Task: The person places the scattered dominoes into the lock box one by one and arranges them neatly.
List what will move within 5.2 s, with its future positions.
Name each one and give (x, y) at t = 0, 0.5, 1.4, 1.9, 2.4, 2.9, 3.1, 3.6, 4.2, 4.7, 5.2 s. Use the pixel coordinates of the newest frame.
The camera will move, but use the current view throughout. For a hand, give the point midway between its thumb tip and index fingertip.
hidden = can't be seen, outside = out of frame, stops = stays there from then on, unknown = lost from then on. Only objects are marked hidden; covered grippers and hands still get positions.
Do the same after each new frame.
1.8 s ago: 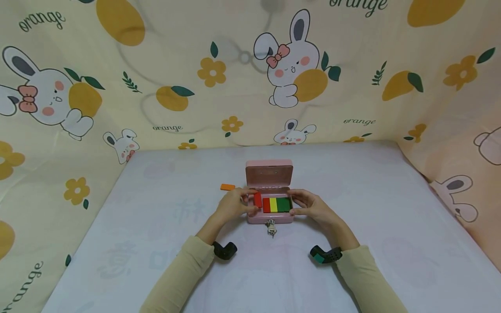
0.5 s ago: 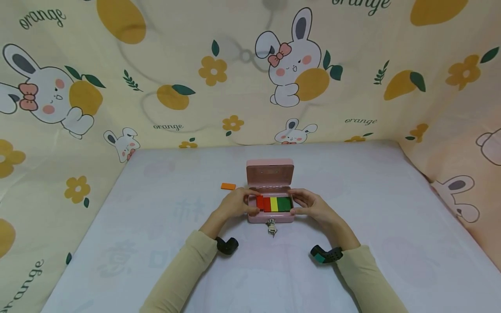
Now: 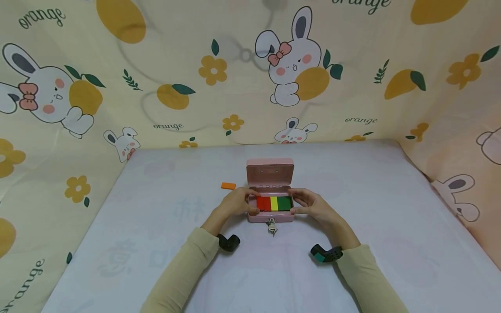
left hand: (267, 204) (268, 204) (268, 204) (268, 204) (269, 203) (266, 199) (264, 197) (257, 192) (247, 187) (243, 185) (238, 185)

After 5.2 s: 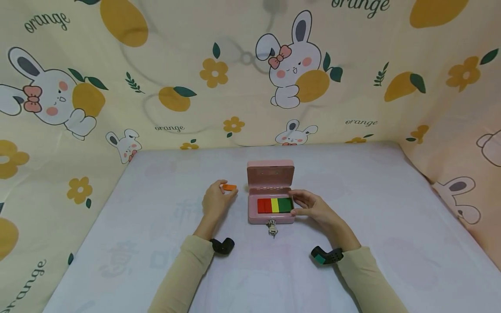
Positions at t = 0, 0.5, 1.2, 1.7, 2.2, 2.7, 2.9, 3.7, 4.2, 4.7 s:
orange domino: (229, 187) (229, 187) (231, 187) (231, 187) (231, 187) (231, 188) (231, 189) (235, 190) (237, 190) (239, 191)

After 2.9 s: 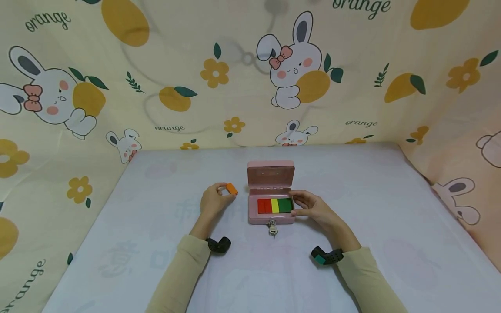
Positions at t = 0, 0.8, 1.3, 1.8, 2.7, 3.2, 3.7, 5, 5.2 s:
orange domino: (232, 189) (235, 190) (237, 190) (240, 191) (243, 196) (245, 197) (249, 198) (254, 200) (255, 201)
left hand: (238, 190) (242, 190) (244, 191) (246, 193) (250, 197) (252, 197) (256, 199) (262, 202) (262, 202)

